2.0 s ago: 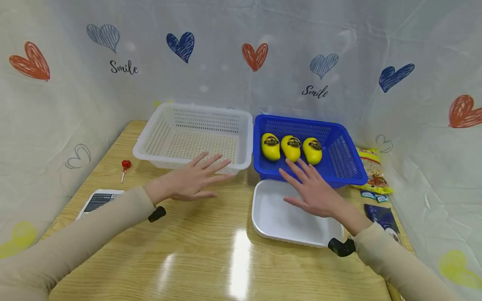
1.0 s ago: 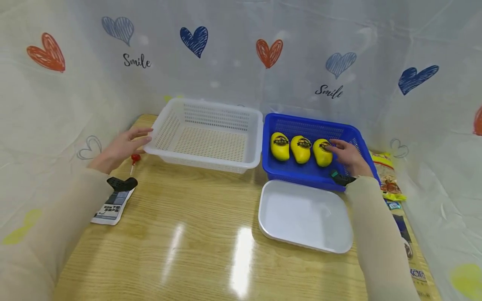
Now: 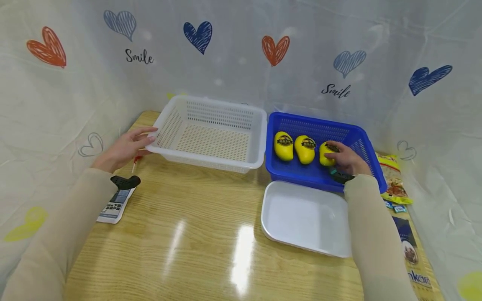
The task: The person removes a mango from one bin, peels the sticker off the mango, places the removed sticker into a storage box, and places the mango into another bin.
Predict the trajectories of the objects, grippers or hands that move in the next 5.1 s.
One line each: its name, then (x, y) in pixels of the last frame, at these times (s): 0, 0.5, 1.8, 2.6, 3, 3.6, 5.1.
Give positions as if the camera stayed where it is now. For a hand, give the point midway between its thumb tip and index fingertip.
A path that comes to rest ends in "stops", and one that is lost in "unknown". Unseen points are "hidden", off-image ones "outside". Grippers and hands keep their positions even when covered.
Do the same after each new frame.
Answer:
yellow mango: (329, 154) (313, 140) (229, 198) stops
black and gold sticker: (332, 148) (317, 134) (229, 192) (229, 192) (226, 192) (226, 196) (284, 206)
left hand: (153, 133) (153, 133) (154, 134) (213, 198) (222, 199) (227, 199) (227, 199)
right hand: (325, 147) (309, 138) (223, 195) (232, 187) (229, 188) (229, 191) (282, 206)

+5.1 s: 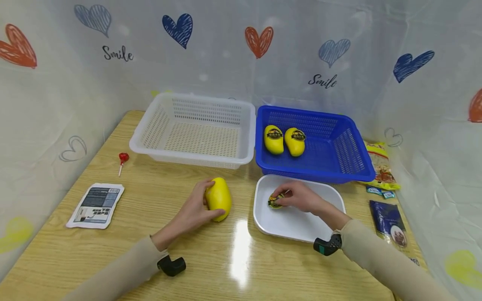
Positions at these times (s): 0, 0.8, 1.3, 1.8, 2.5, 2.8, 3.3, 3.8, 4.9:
yellow mango: (218, 199) (218, 200) (218, 200) (220, 201) (225, 200) (226, 201) (223, 202) (227, 195) (206, 143)
left hand: (217, 197) (217, 198) (217, 199) (219, 199) (223, 196) (207, 187) (146, 130) (142, 136) (139, 135)
right hand: (274, 201) (266, 203) (268, 204) (269, 204) (232, 191) (222, 194) (215, 202) (220, 190) (201, 137)

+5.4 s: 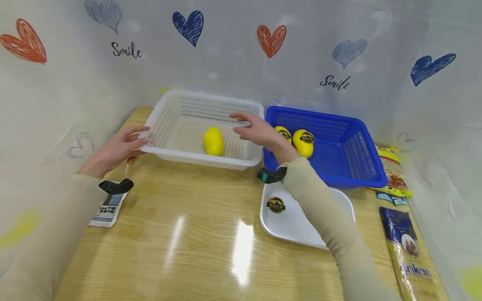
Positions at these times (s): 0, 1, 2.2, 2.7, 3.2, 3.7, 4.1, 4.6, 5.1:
yellow mango: (304, 143) (304, 143) (306, 138) (280, 152) (232, 210) (224, 206) stops
black and gold sticker: (307, 137) (307, 137) (310, 133) (287, 148) (234, 204) (225, 201) (227, 199) (229, 200) (231, 201)
left hand: (146, 134) (146, 134) (146, 133) (144, 131) (163, 152) (206, 197) (221, 201) (225, 202) (228, 202)
right hand: (230, 123) (311, 137) (302, 136) (278, 153) (226, 211) (217, 201) (229, 195) stops

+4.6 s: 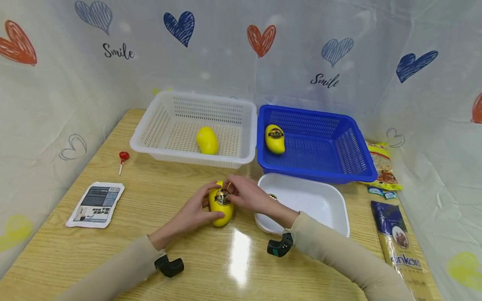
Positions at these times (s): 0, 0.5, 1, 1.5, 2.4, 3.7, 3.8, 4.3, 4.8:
black and gold sticker: (223, 197) (224, 199) (278, 187) (297, 202) (292, 205) stops
right hand: (224, 194) (223, 196) (278, 186) (292, 203) (288, 201) (286, 204) stops

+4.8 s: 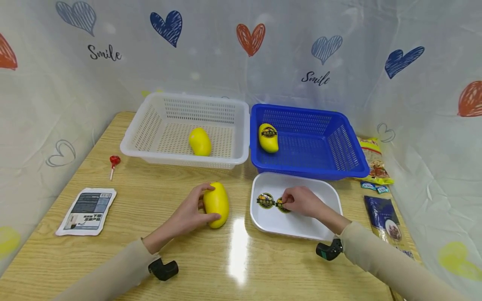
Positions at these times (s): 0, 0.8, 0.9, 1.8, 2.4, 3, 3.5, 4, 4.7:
yellow mango: (216, 205) (218, 204) (219, 205) (209, 207) (218, 136) (215, 143) stops
left hand: (215, 202) (218, 200) (219, 201) (140, 134) (132, 137) stops
right hand: (283, 205) (268, 186) (256, 186) (202, 207) (211, 131) (207, 138) (208, 133) (267, 126) (265, 138)

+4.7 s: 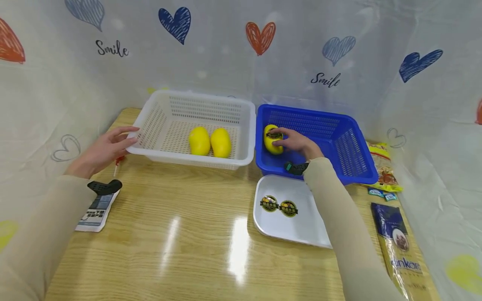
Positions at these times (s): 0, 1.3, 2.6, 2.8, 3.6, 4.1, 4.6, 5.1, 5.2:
yellow mango: (273, 140) (285, 138) (221, 207) stops
black and gold sticker: (275, 135) (283, 132) (220, 204) (225, 200) stops
left hand: (134, 134) (134, 134) (128, 127) (126, 129) (222, 202) stops
right hand: (271, 139) (282, 136) (216, 207) (227, 200) (226, 194) (225, 193) (228, 192) (221, 199) (223, 196)

